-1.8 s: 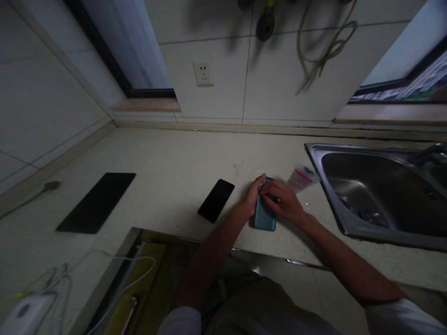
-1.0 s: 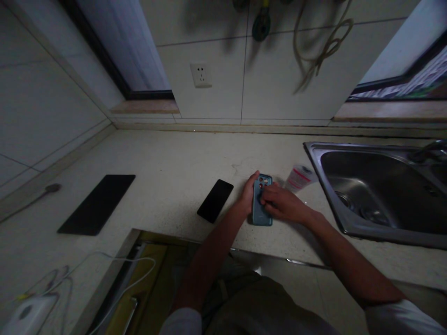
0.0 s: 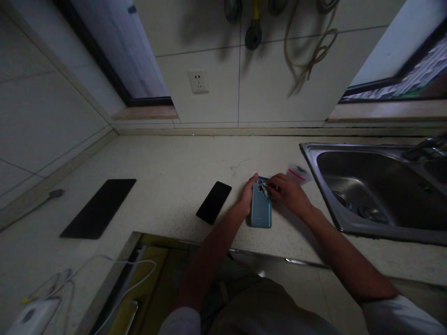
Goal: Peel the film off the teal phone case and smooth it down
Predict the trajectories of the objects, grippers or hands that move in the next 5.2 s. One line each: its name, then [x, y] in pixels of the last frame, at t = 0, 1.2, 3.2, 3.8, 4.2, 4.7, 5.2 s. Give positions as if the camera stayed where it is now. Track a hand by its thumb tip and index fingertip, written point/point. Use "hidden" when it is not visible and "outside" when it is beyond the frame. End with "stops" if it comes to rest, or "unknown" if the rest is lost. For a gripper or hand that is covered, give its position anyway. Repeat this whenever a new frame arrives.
small crumpled whitish film: [265, 189] [259, 220] hidden hidden hidden hidden hidden
left hand: [258, 173]/[264, 184] [247, 171]/[265, 179] [258, 178]/[274, 189] stops
right hand: [268, 187]/[264, 186] [267, 223]/[266, 228] [254, 215]/[251, 217] [256, 220]/[249, 221] [256, 220]/[248, 220] [255, 221]/[248, 219] [263, 224]/[248, 215]

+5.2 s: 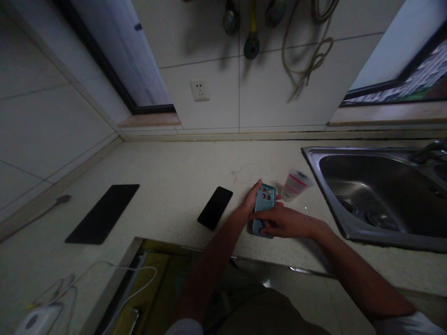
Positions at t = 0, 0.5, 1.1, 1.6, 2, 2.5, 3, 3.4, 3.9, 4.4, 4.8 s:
teal cartoon phone case: [265, 210] [263, 210] [258, 210] [264, 214] [269, 206] [258, 196] [252, 191] [249, 190] [244, 187] [246, 186] [250, 185]
small crumpled whitish film: hidden [261, 192] [266, 183] [271, 183] [267, 176] [267, 180] [267, 185] [269, 184] [270, 185] [251, 210] hidden
left hand: [260, 181]/[276, 191] [259, 181]/[271, 192] [262, 184]/[267, 190] [266, 193]/[264, 188] [259, 182]/[257, 186] [238, 173]/[247, 176] [229, 174]/[240, 172] [226, 174]/[235, 172] [222, 176]/[230, 172] [222, 176]/[231, 172] [228, 176]/[237, 171]
right hand: [266, 231]/[249, 221] [262, 212]/[252, 205] [268, 195]/[262, 193] [275, 189]/[270, 188] [271, 188]/[266, 189] [268, 193]/[264, 194] [267, 194]/[269, 196] [268, 192]/[272, 193] [262, 195]/[267, 197] [252, 212]/[253, 213] [256, 204]/[253, 203]

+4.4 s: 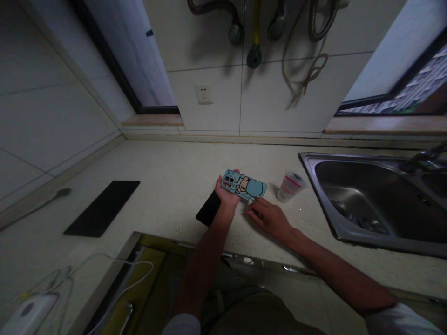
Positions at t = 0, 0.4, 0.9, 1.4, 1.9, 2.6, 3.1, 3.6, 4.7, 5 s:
teal cartoon phone case: [244, 186] [248, 186] [256, 193] [260, 207] [259, 204] [256, 205] [257, 205] [254, 200] [254, 203] [256, 206]
small crumpled whitish film: [248, 209] hidden hidden hidden hidden hidden hidden hidden [247, 188] [247, 188]
left hand: [221, 176]/[230, 172] [227, 176]/[236, 171] [239, 176]/[250, 177] [234, 176]/[254, 177] [239, 174]/[253, 179] [241, 175]/[258, 176] [241, 175]/[258, 177] [238, 174]/[255, 177] [237, 173]/[257, 174] [245, 173]/[258, 179]
right hand: [249, 210]/[250, 213] [253, 204]/[250, 203] [247, 199]/[244, 198] [242, 189]/[238, 188] [247, 179]/[243, 179] [249, 199]/[245, 198] [251, 201]/[244, 200] [249, 205]/[243, 206] [249, 200]/[241, 196] [250, 198]/[245, 193]

